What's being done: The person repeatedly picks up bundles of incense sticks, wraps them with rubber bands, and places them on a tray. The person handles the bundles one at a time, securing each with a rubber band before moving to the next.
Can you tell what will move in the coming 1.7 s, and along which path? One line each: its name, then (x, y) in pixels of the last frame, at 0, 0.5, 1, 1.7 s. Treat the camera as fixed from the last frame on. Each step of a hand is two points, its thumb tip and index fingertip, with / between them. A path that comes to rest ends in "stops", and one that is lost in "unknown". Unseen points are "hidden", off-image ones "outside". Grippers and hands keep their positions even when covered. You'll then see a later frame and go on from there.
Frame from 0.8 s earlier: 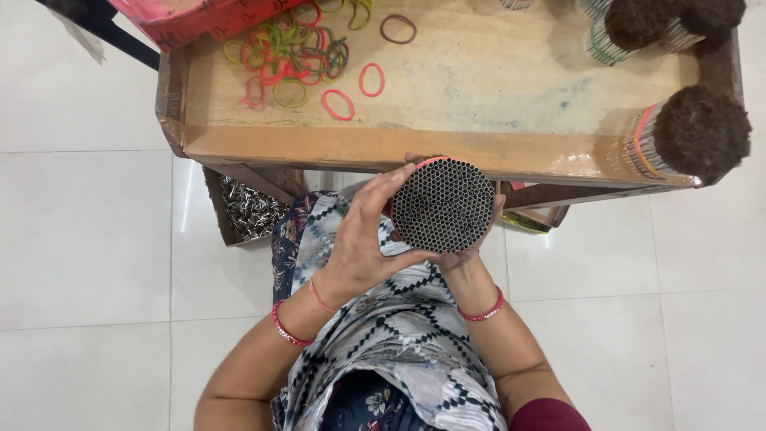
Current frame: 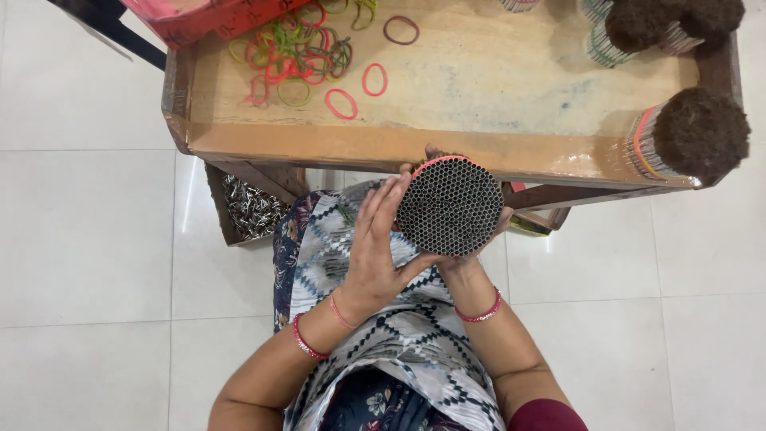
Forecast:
round bundle of hollow paper tubes: (450, 206) (451, 204) (435, 212) (436, 205)
left hand: (443, 257)/(395, 188) (441, 259)/(392, 175) (436, 266)/(411, 167) (439, 255)/(410, 170)
right hand: (514, 209)/(449, 152) (518, 204)/(440, 150) (497, 200)/(435, 170) (495, 216)/(435, 161)

